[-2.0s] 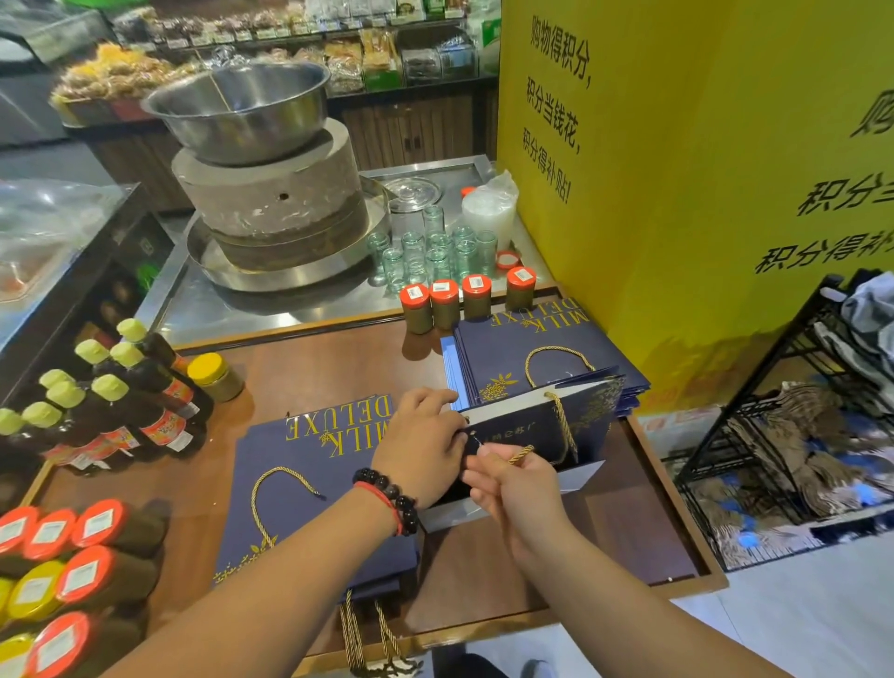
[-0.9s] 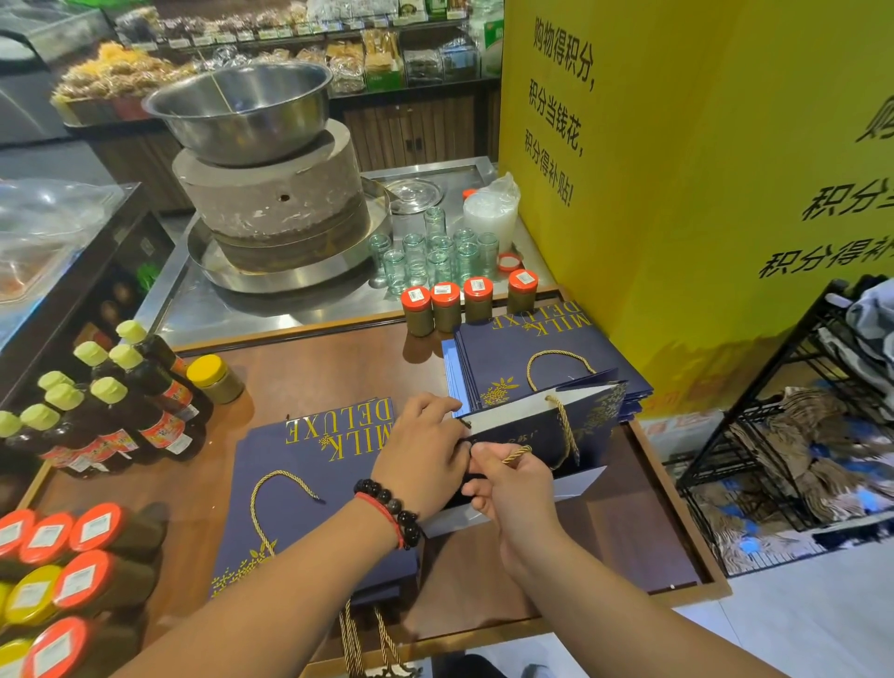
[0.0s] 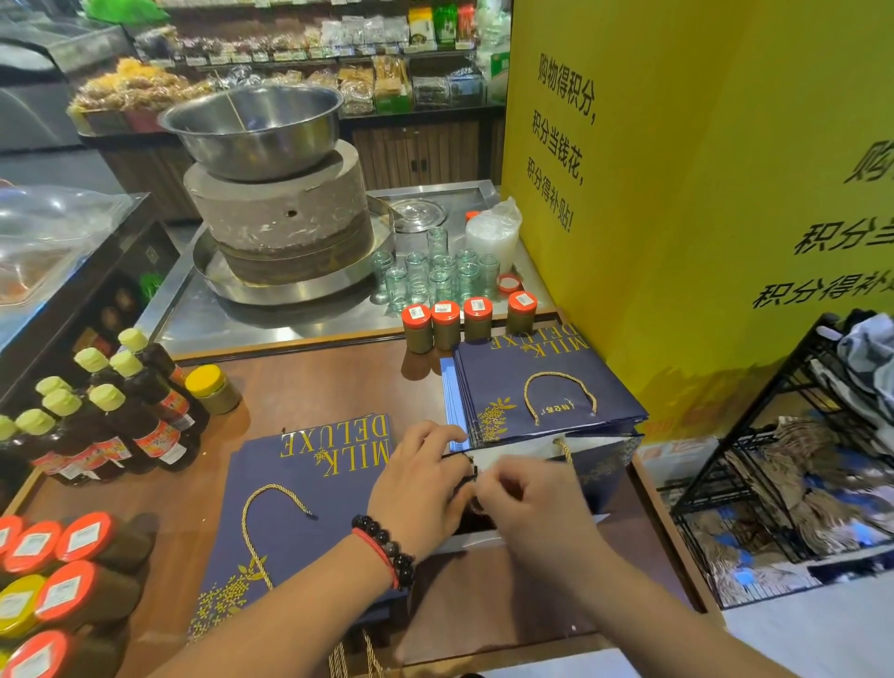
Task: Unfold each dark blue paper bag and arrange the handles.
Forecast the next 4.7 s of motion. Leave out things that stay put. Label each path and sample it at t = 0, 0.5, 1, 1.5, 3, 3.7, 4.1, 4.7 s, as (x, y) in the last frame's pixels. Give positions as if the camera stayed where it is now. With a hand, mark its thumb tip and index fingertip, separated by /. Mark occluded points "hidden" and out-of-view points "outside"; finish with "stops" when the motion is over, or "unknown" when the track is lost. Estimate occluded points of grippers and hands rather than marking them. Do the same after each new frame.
dark blue paper bag with gold rope handles: (524, 489) (531, 509) (530, 516) (524, 514) (522, 497) (525, 491) (522, 505) (524, 505)
left hand: (468, 480)/(463, 481) (473, 499)/(464, 504) (460, 499)/(461, 502) (458, 497)/(458, 500) (463, 466)/(460, 466) (463, 463)/(460, 463) (461, 482)/(464, 479) (460, 478)/(462, 472)
right hand: (480, 475)/(494, 506) (476, 488)/(473, 506) (483, 475)/(478, 498) (518, 406)/(514, 430) (451, 585)/(471, 617) (469, 583)/(488, 592) (523, 429)/(524, 420) (539, 449)/(523, 426)

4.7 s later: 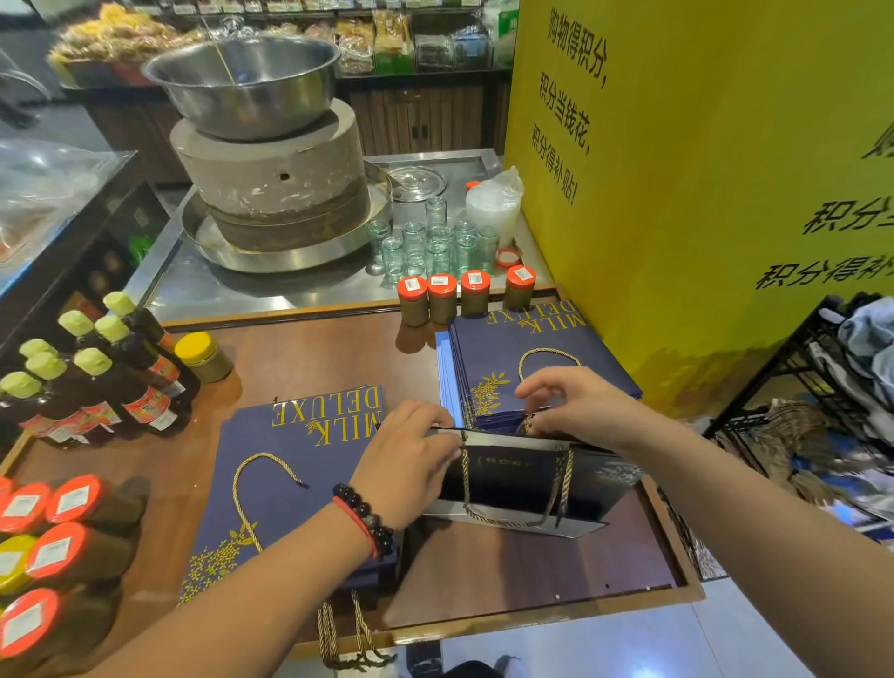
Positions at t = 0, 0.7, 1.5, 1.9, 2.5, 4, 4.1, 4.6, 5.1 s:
dark blue paper bag with gold rope handles: (514, 478) (521, 473) (538, 484) (562, 490) (506, 521) (497, 532) (497, 533) (512, 569) (544, 628)
left hand: (450, 450)/(453, 445) (449, 453)/(451, 446) (454, 456)/(458, 429) (481, 470)/(487, 460) (475, 615)/(474, 613) (438, 640)/(430, 599) (435, 620)/(428, 595) (424, 637)/(416, 613) (435, 651)/(430, 638)
right hand: (531, 424)/(516, 400) (641, 354)/(648, 335) (574, 432)/(574, 397) (601, 448)/(580, 440) (585, 601)/(567, 591) (583, 670)/(577, 597) (577, 661)/(584, 593) (591, 596)/(609, 625) (642, 627)/(644, 636)

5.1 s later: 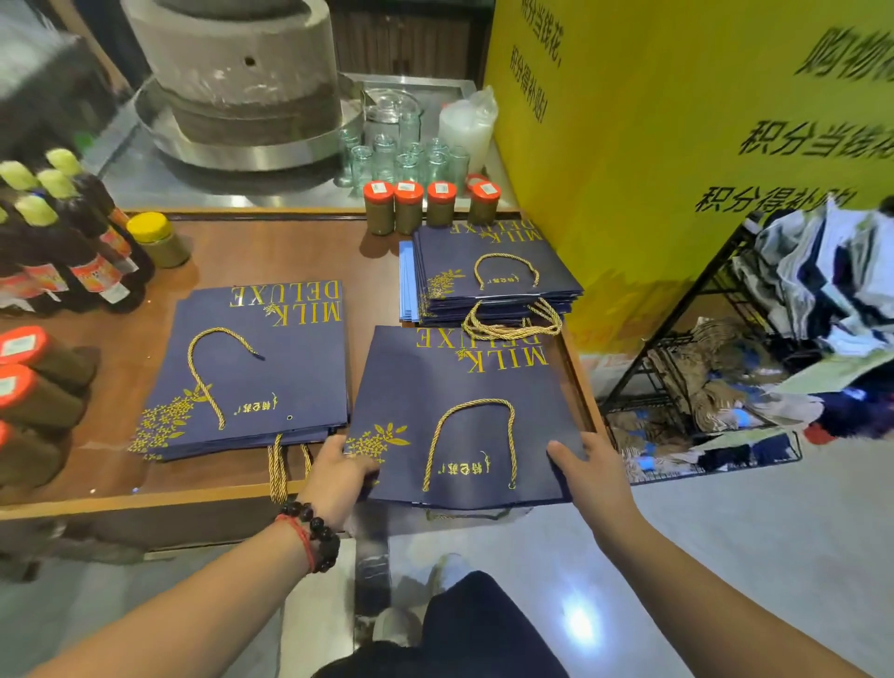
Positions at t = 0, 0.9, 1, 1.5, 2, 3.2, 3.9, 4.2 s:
dark blue paper bag with gold rope handles: (465, 412) (509, 278) (510, 270) (503, 260) (493, 260) stops
dark blue paper bag with gold rope handles: (249, 363) (249, 363) (249, 363) (249, 363) (249, 363) (249, 363) (258, 354) (313, 344)
left hand: (373, 464)/(370, 453) (432, 305)/(423, 299) (442, 293)/(431, 288) (465, 281)/(463, 282) (451, 286)/(448, 286) (199, 411)/(187, 383) (165, 412)/(183, 368) (209, 364)/(227, 362)
right hand: (553, 443)/(554, 451) (595, 304)/(597, 314) (590, 294)/(594, 303) (572, 278)/(570, 283) (557, 273)/(558, 276) (313, 403)/(326, 385) (322, 367)/(335, 349) (398, 357)/(391, 348)

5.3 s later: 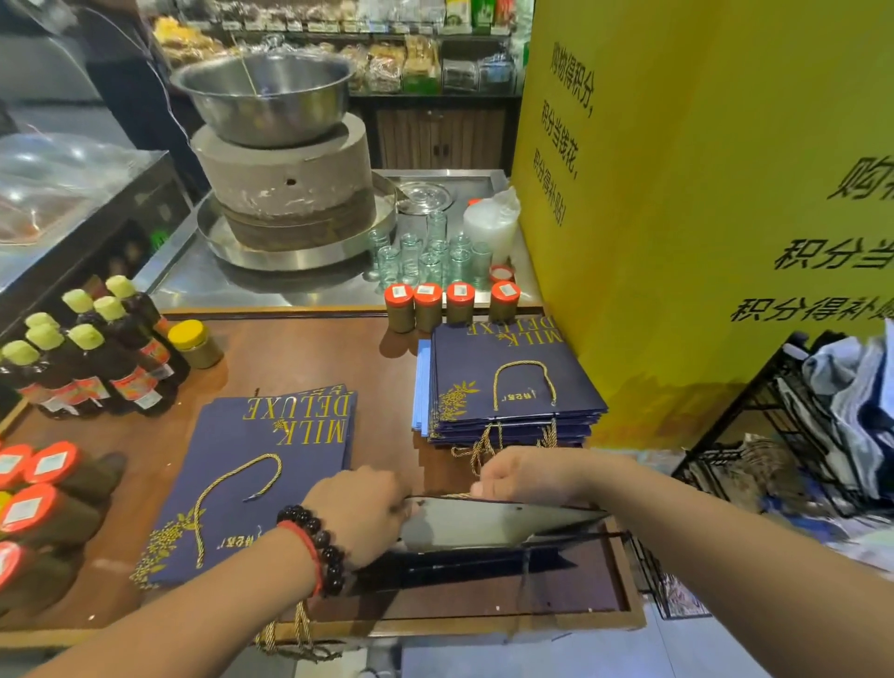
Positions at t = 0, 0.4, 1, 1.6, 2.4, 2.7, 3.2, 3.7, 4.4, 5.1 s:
dark blue paper bag with gold rope handles: (475, 538) (470, 516) (472, 521) (473, 522) (474, 523) (472, 522) (476, 518) (474, 511) (473, 513) (465, 495)
left hand: (419, 494)/(399, 506) (405, 471)/(453, 462) (486, 472)/(483, 470) (500, 463)/(485, 478) (504, 461)/(491, 474) (503, 455)/(496, 467) (507, 449)/(505, 445) (504, 449)/(507, 458) (495, 448)/(494, 461) (499, 420)/(486, 431)
right hand: (467, 490)/(497, 505) (581, 455)/(586, 463) (591, 437)/(588, 430) (553, 443)/(522, 445) (520, 459)/(507, 433) (514, 462)/(502, 437) (504, 437)/(498, 392) (528, 445)/(532, 442) (514, 450)/(514, 466) (536, 483)/(533, 502)

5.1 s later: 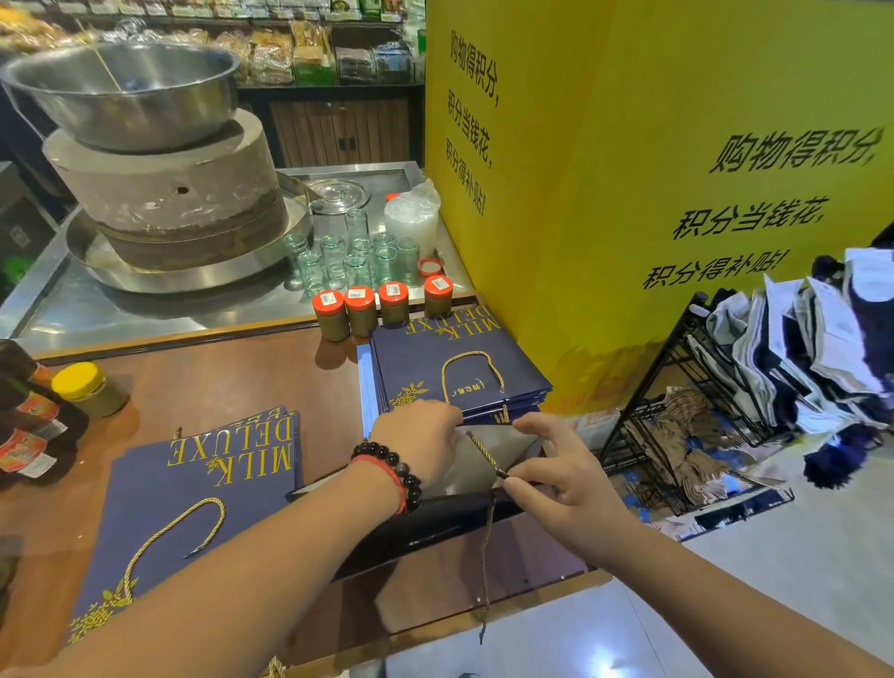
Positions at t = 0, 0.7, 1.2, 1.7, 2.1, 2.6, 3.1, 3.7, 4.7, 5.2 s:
dark blue paper bag with gold rope handles: (436, 503) (419, 497) (418, 481) (420, 475) (425, 474) (420, 492) stops
left hand: (458, 421)/(447, 433) (368, 507)/(369, 496) (340, 480)/(359, 464) (340, 465)/(351, 453) (350, 462)/(358, 451) (356, 477)/(364, 466) (362, 486)/(369, 474) (366, 471)/(374, 460) (364, 480)/(368, 482) (370, 479)/(370, 479)
right hand: (506, 479)/(505, 496) (497, 460)/(505, 468) (455, 516)/(460, 497) (544, 605)/(547, 624) (514, 625)/(510, 642) (429, 523)/(433, 493) (413, 489)/(394, 482) (387, 489)/(381, 516) (385, 479)/(382, 519) (381, 474)/(376, 523)

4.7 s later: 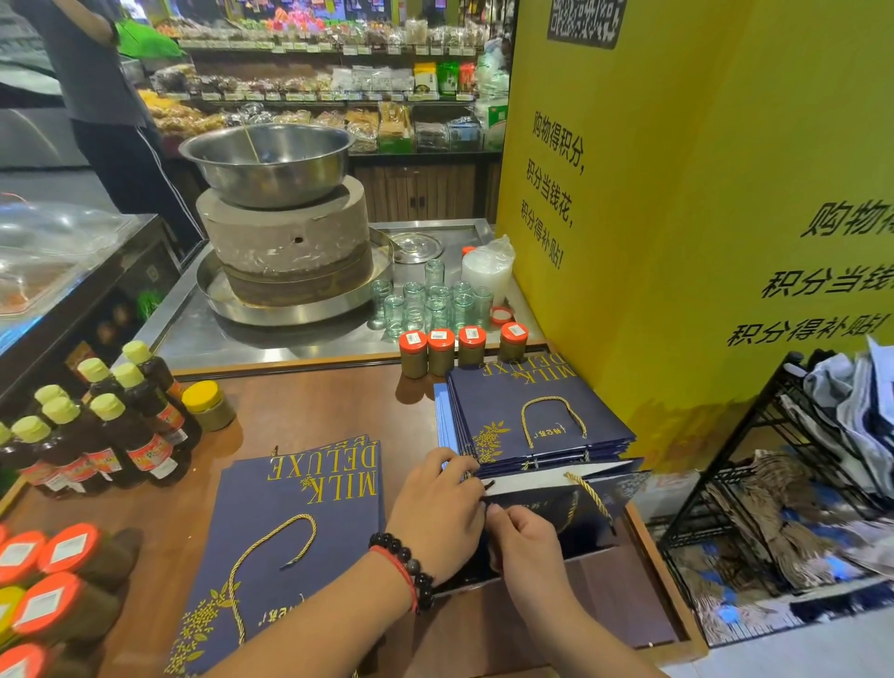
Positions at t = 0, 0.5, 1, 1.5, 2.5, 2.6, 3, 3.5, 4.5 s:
dark blue paper bag with gold rope handles: (522, 520) (525, 523) (533, 545) (533, 546) (535, 534) (532, 529) (529, 529) (521, 532) (557, 522)
left hand: (479, 502)/(478, 505) (485, 501)/(481, 503) (479, 534)/(489, 523) (481, 525)/(486, 520) (483, 490)/(486, 486) (477, 492)/(480, 490) (472, 503)/(475, 495) (474, 505)/(475, 497) (487, 506)/(497, 487)
right hand: (492, 505)/(491, 542) (493, 499)/(485, 546) (510, 474)/(516, 495) (496, 494)/(500, 505) (479, 542)/(475, 524) (460, 541)/(456, 531) (453, 603)/(443, 619) (555, 432)/(550, 435) (630, 400)/(627, 398)

